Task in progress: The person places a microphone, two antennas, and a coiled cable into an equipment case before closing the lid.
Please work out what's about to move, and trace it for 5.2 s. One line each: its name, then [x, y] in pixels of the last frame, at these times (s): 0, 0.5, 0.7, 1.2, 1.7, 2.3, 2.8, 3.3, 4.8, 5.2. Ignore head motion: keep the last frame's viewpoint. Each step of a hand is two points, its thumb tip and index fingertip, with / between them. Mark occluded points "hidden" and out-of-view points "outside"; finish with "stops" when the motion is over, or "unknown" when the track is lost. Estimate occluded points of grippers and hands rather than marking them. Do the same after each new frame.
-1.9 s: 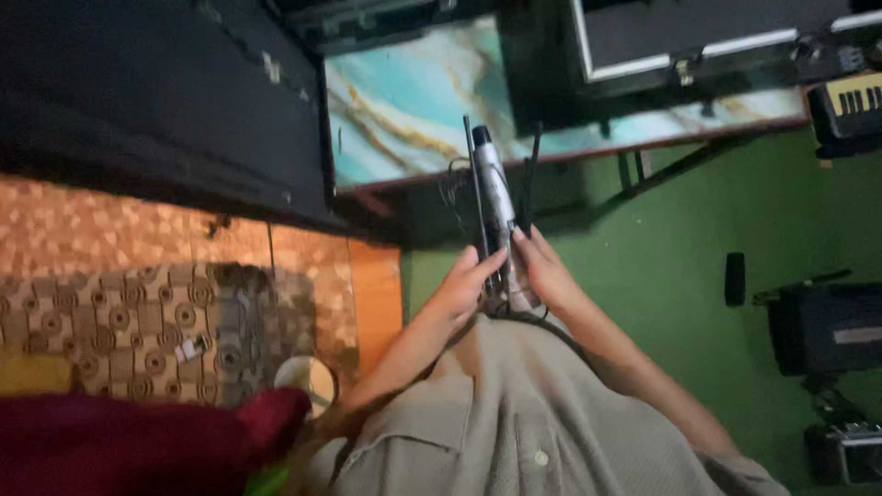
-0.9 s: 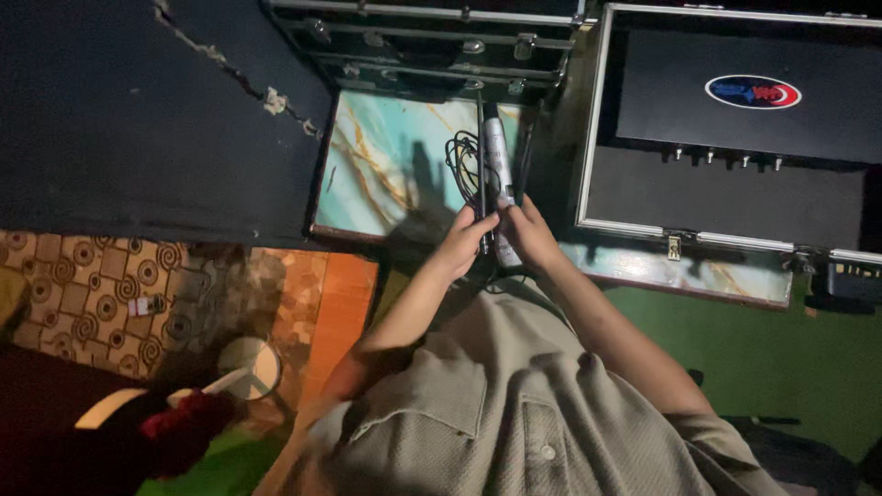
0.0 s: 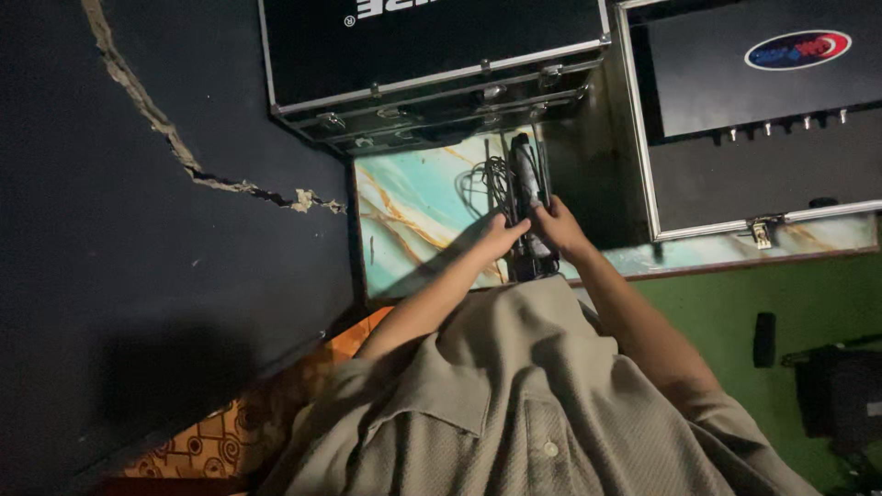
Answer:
silver wireless microphone: [532, 196] [526, 192] [522, 189] [529, 191] [529, 191] [529, 191] [529, 191] [529, 191] [586, 204] [573, 219]
black rod antenna: [509, 186] [494, 186] [491, 183] [504, 189] [508, 193] [506, 190] [494, 186] stops
left hand: [537, 216]/[523, 213] [500, 223]/[455, 200] [486, 226]/[454, 207] [502, 230]/[469, 204] [518, 250]/[474, 210] [511, 232]/[474, 204] [494, 231]/[461, 212] [502, 236]/[460, 208] [568, 235]/[556, 199] [568, 246]/[547, 208]
right hand: [533, 202]/[532, 197] [535, 205]/[550, 191] [534, 201]/[553, 192] [532, 260]/[550, 203] [539, 262]/[551, 212] [538, 259]/[550, 207] [539, 254]/[547, 206] [532, 254]/[545, 202] [636, 180]/[614, 178] [619, 191]/[621, 190]

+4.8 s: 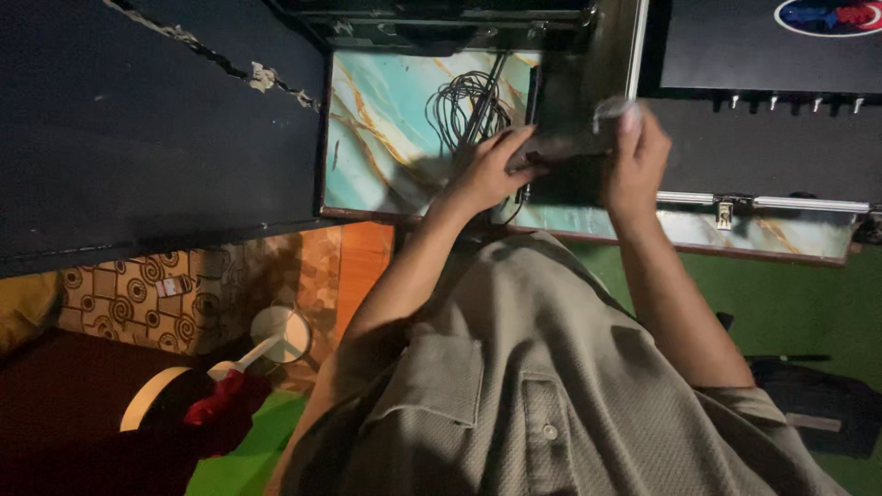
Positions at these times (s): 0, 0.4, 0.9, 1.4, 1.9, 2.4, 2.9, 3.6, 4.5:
silver wireless microphone: [568, 136] [548, 147] [562, 174] [569, 185] [640, 191] [756, 158] [747, 167] [753, 157] [753, 145]
left hand: [542, 168]/[537, 124] [533, 173]/[519, 125] [497, 181]/[487, 159] [496, 162]/[498, 156] [562, 165]/[561, 163] [681, 130]/[663, 135] [702, 145]/[668, 160] [709, 147]/[684, 138] [683, 148]/[665, 124]
right hand: [623, 111]/[602, 107] [602, 121]/[606, 122] [644, 155]/[647, 147] [642, 203]/[661, 171] [701, 213]/[730, 178] [842, 177]/outside [826, 168]/[840, 163] [821, 165]/[843, 128] [827, 164]/[860, 115]

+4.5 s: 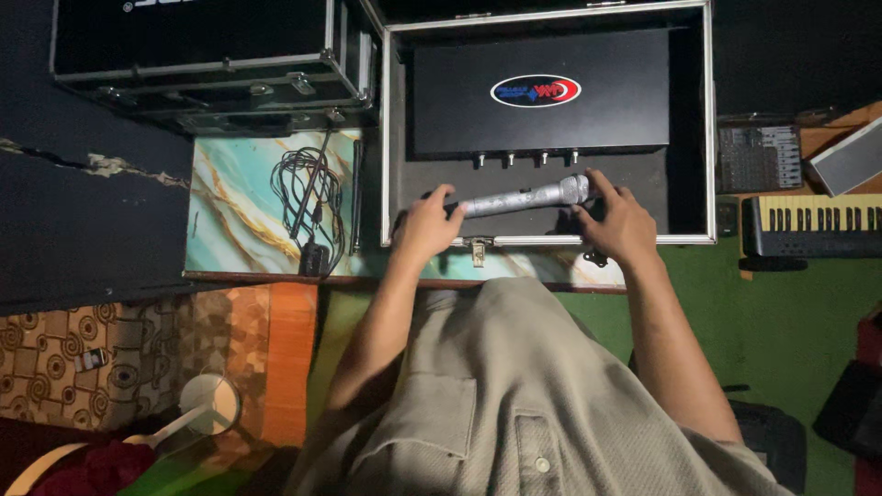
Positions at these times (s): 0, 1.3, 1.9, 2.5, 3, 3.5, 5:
silver wireless microphone: [515, 201] [537, 185] [532, 197] [538, 198] [537, 197] [533, 208] [533, 208]
black rod antenna: [357, 196] [357, 196] [357, 196] [357, 196] [357, 196] [357, 196] [386, 193]
left hand: [462, 208]/[449, 188] [463, 209]/[460, 192] [461, 207]/[452, 185] [460, 206]/[439, 175] [443, 208]/[438, 186] [335, 240]/[327, 215] [361, 254]/[374, 237]
right hand: [576, 212]/[591, 170] [593, 198]/[620, 152] [589, 195]/[613, 167] [613, 196]/[632, 163] [598, 200]/[613, 173] [466, 229]/[471, 200] [382, 250]/[395, 240]

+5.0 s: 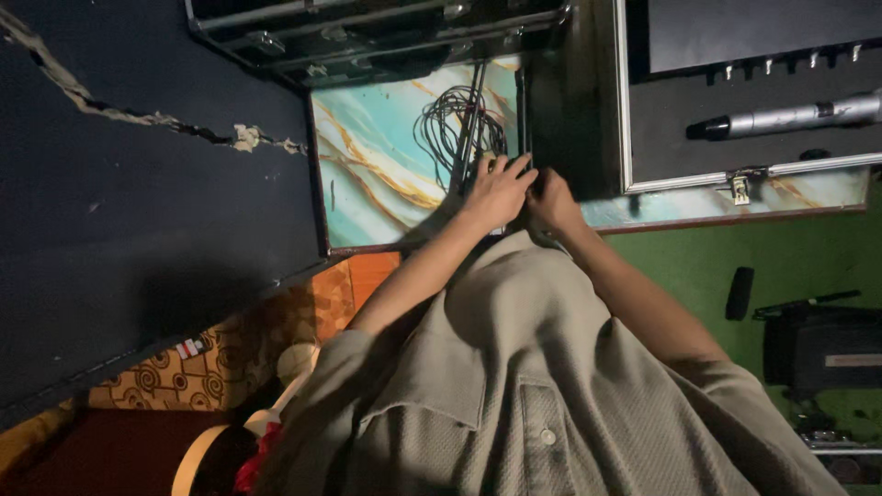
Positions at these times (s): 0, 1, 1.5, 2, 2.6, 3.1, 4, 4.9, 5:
black rod antenna: [522, 124] [513, 146] [488, 158] [542, 150] [673, 120] [734, 108] outside outside outside
left hand: [519, 192]/[533, 171] [531, 173]/[520, 150] [490, 154]/[498, 156] [484, 134]/[482, 127] [632, 97]/[612, 94] [652, 101]/[637, 88] [699, 118]/[690, 113] [706, 104]/[696, 93] [713, 104]/[706, 91]
right hand: [527, 189]/[538, 177] [546, 198]/[547, 197] [557, 204]/[557, 194] [626, 170]/[628, 162] [776, 139]/[757, 128] [825, 136]/[818, 117] outside outside outside

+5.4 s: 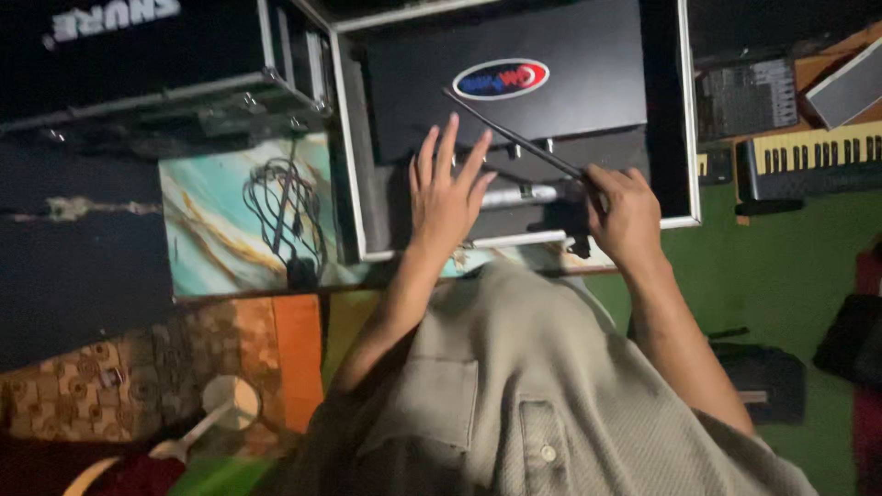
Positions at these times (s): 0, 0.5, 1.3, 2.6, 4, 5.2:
black rod antenna: [524, 143] [581, 123] [630, 93] hidden hidden hidden
left hand: [488, 179]/[484, 138] [580, 116]/[579, 82] [641, 94]/[639, 49] [598, 150]/[597, 106] [268, 415]/[252, 396] [257, 272]/[258, 263]
right hand: [591, 191]/[588, 169] [613, 189]/[620, 174] [627, 187]/[629, 152] [631, 181]/[640, 148] [338, 349]/[343, 337] [280, 263]/[286, 252]

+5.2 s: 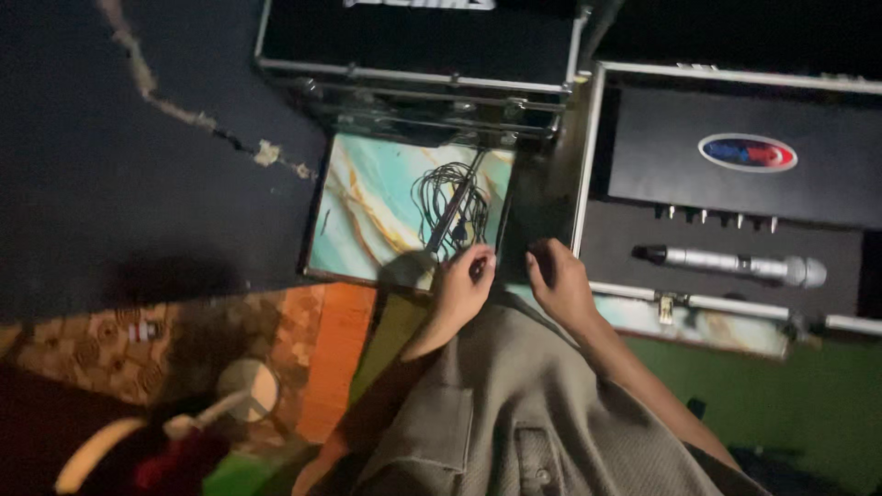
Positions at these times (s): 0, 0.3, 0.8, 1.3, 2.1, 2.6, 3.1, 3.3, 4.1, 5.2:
black rod antenna: [507, 204] [507, 204] [508, 215] [513, 218] [531, 207] [561, 211] [604, 185] [605, 183] [575, 132] [588, 139]
left hand: [492, 258]/[490, 249] [496, 235]/[492, 231] [513, 233]/[498, 232] [517, 240]/[506, 236] [520, 250]/[523, 244] [557, 254]/[553, 238] [609, 231]/[602, 217] [614, 225]/[606, 213] [583, 182]/[582, 163] [594, 175]/[585, 138]
right hand: [529, 256]/[536, 248] [510, 254]/[518, 242] [502, 259]/[503, 252] [499, 268]/[507, 255] [504, 284]/[511, 275] [543, 287]/[550, 279] [601, 273]/[609, 267] [610, 268]/[619, 266] [566, 210]/[570, 209] [571, 211]/[581, 205]

